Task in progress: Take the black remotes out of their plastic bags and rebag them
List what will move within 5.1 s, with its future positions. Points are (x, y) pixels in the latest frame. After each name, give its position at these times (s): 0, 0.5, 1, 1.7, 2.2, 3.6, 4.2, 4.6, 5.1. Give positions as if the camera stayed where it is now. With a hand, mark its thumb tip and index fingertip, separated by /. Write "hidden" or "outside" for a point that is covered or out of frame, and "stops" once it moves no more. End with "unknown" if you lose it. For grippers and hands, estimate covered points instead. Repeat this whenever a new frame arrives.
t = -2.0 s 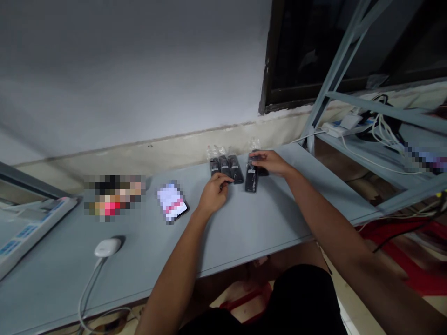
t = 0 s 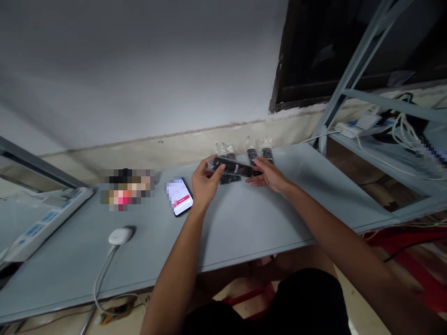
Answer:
black remote control: (234, 167) (232, 166) (237, 177) (249, 178) (256, 170) (252, 163) (251, 166) (252, 166) (247, 169)
clear plastic bag: (231, 167) (229, 165) (229, 172) (214, 174) (234, 182) (236, 195) stops
smartphone with lit screen: (179, 196) (179, 196) (179, 196) (179, 196) (179, 196) (179, 196) (171, 199) stops
left hand: (225, 166)/(217, 158) (213, 160)/(211, 156) (209, 158)/(207, 156) (245, 187)/(247, 167) (233, 187)/(238, 177) (214, 173)/(207, 176) (208, 175)/(201, 178) (212, 178)/(202, 179) (220, 173)/(211, 163)
right hand: (254, 159)/(254, 158) (252, 163)/(247, 165) (250, 180)/(242, 176) (259, 184)/(250, 174) (268, 167)/(269, 166) (254, 172)/(252, 170) stops

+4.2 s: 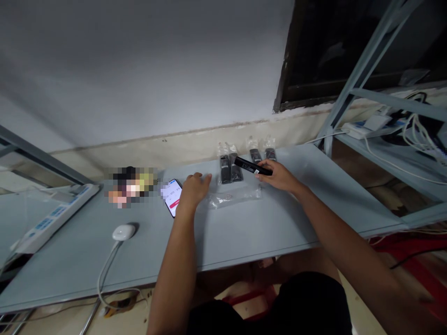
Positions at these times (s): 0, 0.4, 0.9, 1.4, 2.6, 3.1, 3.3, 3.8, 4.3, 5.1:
black remote control: (253, 167) (254, 166) (249, 169) (250, 178) (241, 172) (240, 173) (241, 174) (240, 174) (244, 178) (250, 167)
left hand: (210, 175)/(203, 177) (214, 177)/(204, 178) (222, 173)/(213, 162) (247, 187)/(249, 173) (225, 181)/(227, 170) (226, 183)/(228, 171) (226, 183)/(227, 171) (227, 182)/(228, 171) (237, 185)/(240, 173) (250, 183)/(250, 169)
right hand: (256, 176)/(257, 169) (257, 175)/(257, 169) (254, 175)/(256, 170) (249, 181)/(248, 176) (256, 176)/(256, 169) (257, 179)/(254, 166) (257, 179)/(253, 167) (257, 179)/(253, 167) (252, 170)/(253, 173) (257, 171)/(252, 160)

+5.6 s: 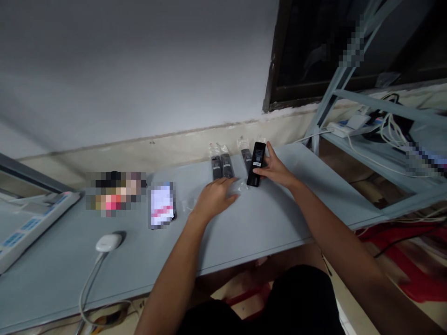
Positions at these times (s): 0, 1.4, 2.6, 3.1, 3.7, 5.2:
black remote control: (256, 164) (240, 184) (236, 218) (245, 209) (248, 211) (249, 190)
clear plastic bag: (225, 194) (237, 229) (235, 216) (244, 207) (247, 209) (249, 188)
left hand: (235, 195)/(238, 179) (235, 183)/(233, 188) (234, 177)/(228, 177) (236, 178)/(233, 184) (237, 179)/(235, 181) (253, 215)/(256, 181)
right hand: (254, 171)/(270, 141) (242, 181)/(242, 159) (238, 185)/(241, 189) (239, 183)/(238, 185) (239, 180)/(237, 183) (247, 169)/(246, 164)

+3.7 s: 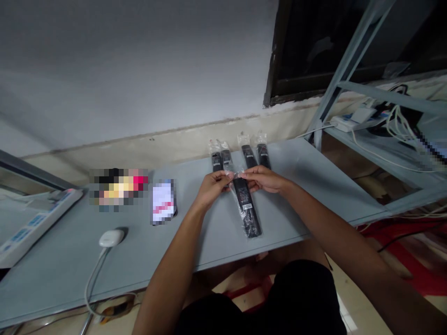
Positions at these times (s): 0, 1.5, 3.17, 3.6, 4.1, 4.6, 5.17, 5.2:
black remote control: (247, 207) (247, 186) (247, 150) stops
clear plastic bag: (246, 205) (248, 184) (247, 147) stops
black remote control: (227, 161) (227, 161) (227, 160) (217, 156) (220, 155) (223, 161) (227, 170) (231, 169)
clear plastic bag: (226, 158) (226, 158) (227, 157) (216, 155) (218, 154) (218, 158) (220, 171) (218, 172)
left hand: (236, 175)/(234, 177) (252, 211)/(255, 177) (232, 175)/(221, 172) (214, 161)/(208, 151) (204, 145)/(200, 130) (193, 143)/(201, 137) (220, 170)/(211, 148) (228, 175)/(223, 152)
right hand: (238, 176)/(236, 179) (246, 165)/(245, 160) (214, 263)/(211, 258) (246, 154)/(246, 162) (245, 156)/(235, 166) (241, 166)/(237, 166) (242, 170)/(241, 164) (242, 171)/(241, 164)

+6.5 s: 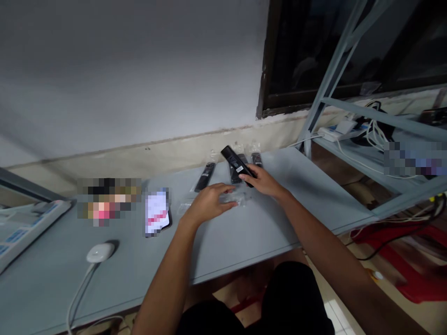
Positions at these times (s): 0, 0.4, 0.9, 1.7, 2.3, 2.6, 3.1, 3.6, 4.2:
black remote control: (237, 166) (234, 177) (232, 179) (227, 179) stops
left hand: (235, 202)/(237, 189) (230, 189)/(235, 175) (223, 187)/(227, 176) (212, 186)/(214, 176) stops

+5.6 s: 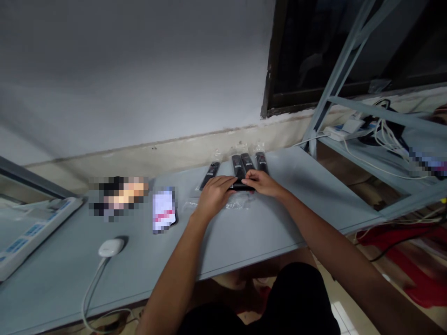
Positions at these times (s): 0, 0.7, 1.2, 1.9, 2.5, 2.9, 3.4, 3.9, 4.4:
black remote control: (236, 186) (251, 166) (250, 173) (243, 170) (240, 180) (239, 185) (239, 204) (236, 217) (236, 228)
clear plastic bag: (226, 202) (227, 203) (215, 197) (201, 203) (221, 223) (232, 227) (238, 225) stops
left hand: (235, 191)/(238, 179) (242, 215)/(243, 191) (233, 200)/(233, 184) (234, 187)/(229, 177) (232, 187)/(231, 194) (233, 190)/(232, 193) (234, 187)/(233, 190) stops
right hand: (241, 182)/(248, 183) (252, 169)/(254, 152) (246, 177)/(262, 149) (235, 178)/(263, 154) (239, 184)/(245, 155) (240, 186)/(243, 160) (238, 183)/(237, 181) (237, 185)/(239, 190) (236, 190)/(240, 198)

